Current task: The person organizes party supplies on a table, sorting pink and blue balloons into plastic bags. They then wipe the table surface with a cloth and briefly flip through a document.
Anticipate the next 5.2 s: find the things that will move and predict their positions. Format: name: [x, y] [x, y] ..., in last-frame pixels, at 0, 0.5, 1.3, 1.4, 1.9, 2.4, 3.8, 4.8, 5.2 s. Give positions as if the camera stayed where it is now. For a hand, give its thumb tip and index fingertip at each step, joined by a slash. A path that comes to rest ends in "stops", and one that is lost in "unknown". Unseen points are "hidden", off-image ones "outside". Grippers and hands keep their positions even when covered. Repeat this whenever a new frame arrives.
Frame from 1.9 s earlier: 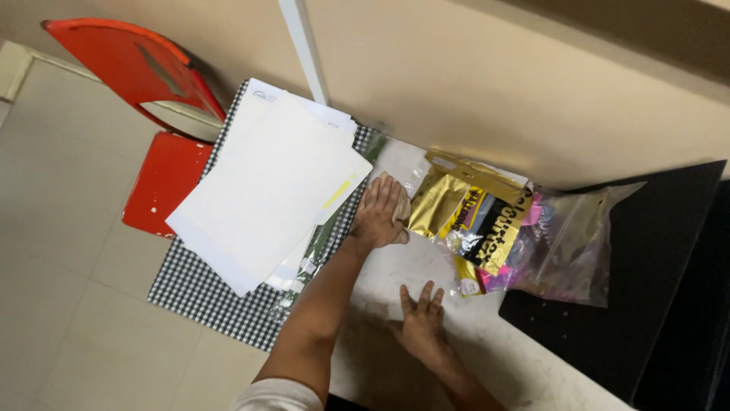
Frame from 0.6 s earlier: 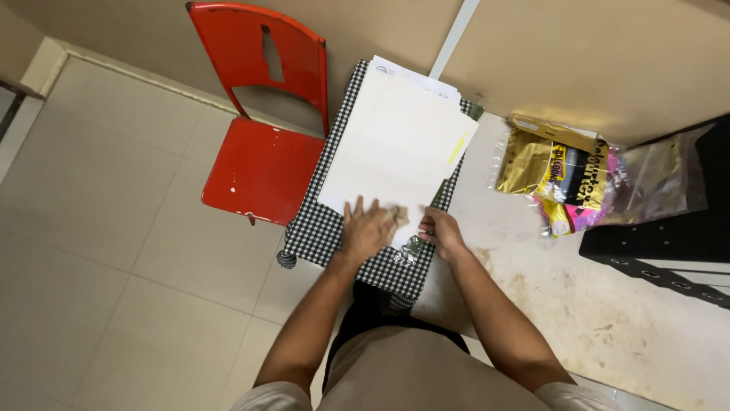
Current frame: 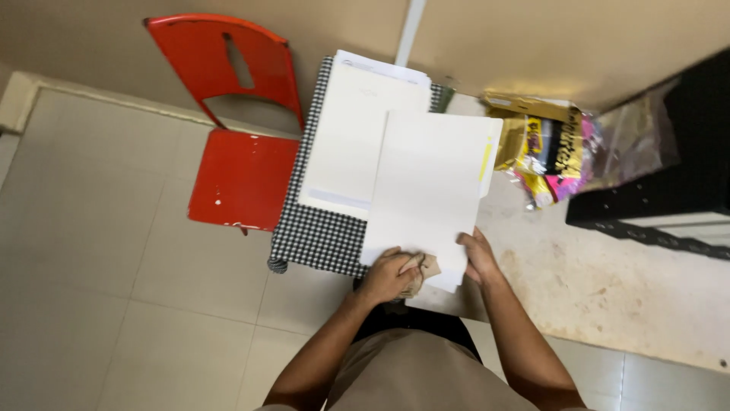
beige wiping cloth: [419, 271] [441, 254] [461, 209] [461, 209] hidden hidden hidden hidden hidden
cream manila folder: [431, 192] [496, 248] [523, 260] [505, 253] [470, 233] [446, 215] [439, 203] stops
white document stack with yellow sticky notes: hidden hidden [546, 274] [523, 269] [509, 267] [480, 252] [463, 252] [541, 308] [566, 264]
left hand: [417, 271]/[416, 262] [440, 250]/[439, 245] [537, 319]/[512, 268] [519, 307]/[488, 258] [413, 263]/[401, 234] [366, 234]/[373, 205] [435, 251]/[428, 242] [472, 267]/[482, 256] [513, 274]/[511, 262]
right hand: [457, 241]/[451, 221] [525, 289]/[518, 271] [545, 293]/[520, 286] [542, 293]/[520, 287] [550, 301]/[536, 291] [513, 291]/[502, 282] [489, 277]/[482, 271] [576, 274]/[566, 258] [605, 284]/[603, 270]

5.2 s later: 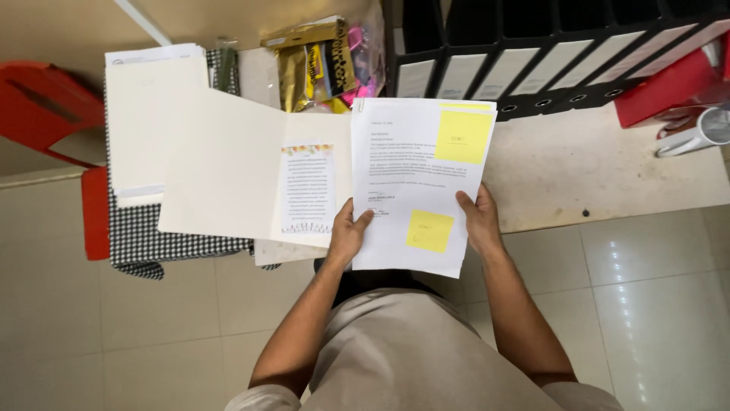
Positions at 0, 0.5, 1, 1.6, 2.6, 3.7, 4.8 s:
white document stack with yellow sticky notes: [419, 185] [430, 200] [434, 188] [446, 187] [443, 196] [471, 160] [393, 191]
left hand: [370, 212]/[370, 201] [386, 210]/[385, 198] [387, 198]/[387, 186] [394, 199]/[394, 185] [396, 209]/[395, 194] [411, 206]/[423, 187] [340, 199]/[343, 184]
right hand: [459, 191]/[457, 178] [472, 194]/[475, 192] [470, 189]/[472, 187] [480, 190]/[481, 185] [477, 198]/[473, 191] [439, 218]/[451, 183] [448, 190]/[460, 168]

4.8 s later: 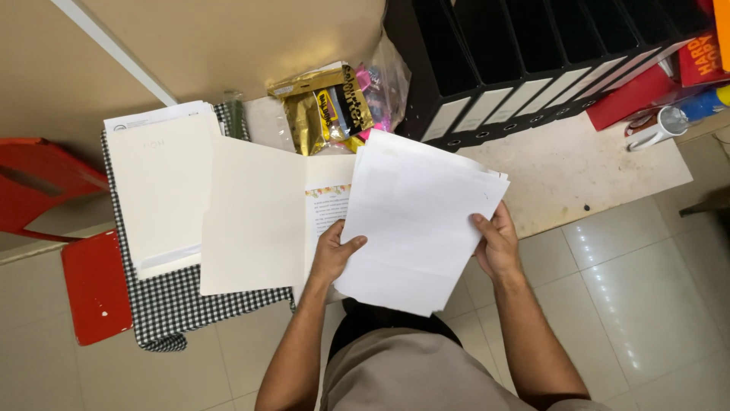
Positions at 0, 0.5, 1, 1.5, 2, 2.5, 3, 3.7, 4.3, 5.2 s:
white document stack with yellow sticky notes: [417, 223] [409, 203] [454, 206] [477, 204] [487, 206] [505, 214] [489, 206] [478, 197] [493, 163] [476, 216]
small printed sheet with decorative border: [327, 209] [327, 209] [327, 209] [327, 209] [327, 209] [327, 209] [327, 209] [327, 209] [327, 209] [320, 234]
left hand: [365, 238]/[363, 223] [356, 223]/[347, 210] [447, 213]/[442, 181] [494, 197]/[502, 174] [497, 195]/[500, 186] [511, 188]/[510, 182] [515, 172]/[507, 136] [434, 211]/[428, 201] [438, 212]/[431, 204] [349, 245]/[319, 238]
right hand: [475, 215]/[478, 192] [475, 194]/[469, 186] [482, 199]/[474, 194] [499, 198]/[490, 192] [509, 194]/[492, 191] [516, 201]/[503, 185] [523, 187]/[512, 185] [505, 201]/[502, 192] [528, 178]/[519, 162] [505, 216]/[506, 201]

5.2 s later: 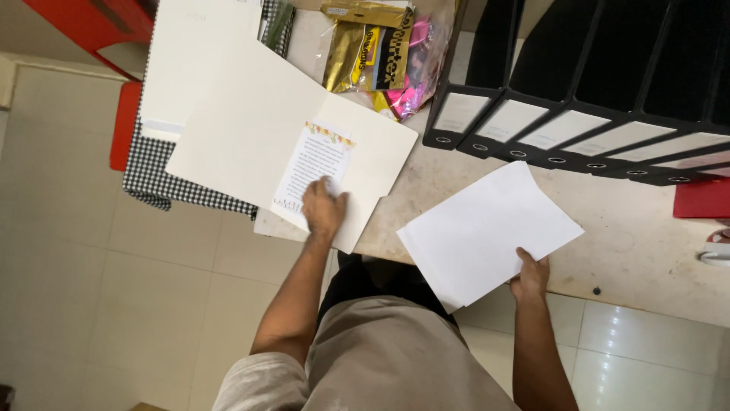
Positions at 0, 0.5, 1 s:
white document stack with yellow sticky notes: [490, 234] [473, 237] [465, 239]
small printed sheet with decorative border: [311, 171] [319, 176] [359, 207]
left hand: [348, 196]/[324, 175] [341, 208]/[332, 172] [347, 210]/[353, 204]
right hand: [517, 250]/[532, 237] [489, 261]/[507, 246] [473, 262]/[489, 247]

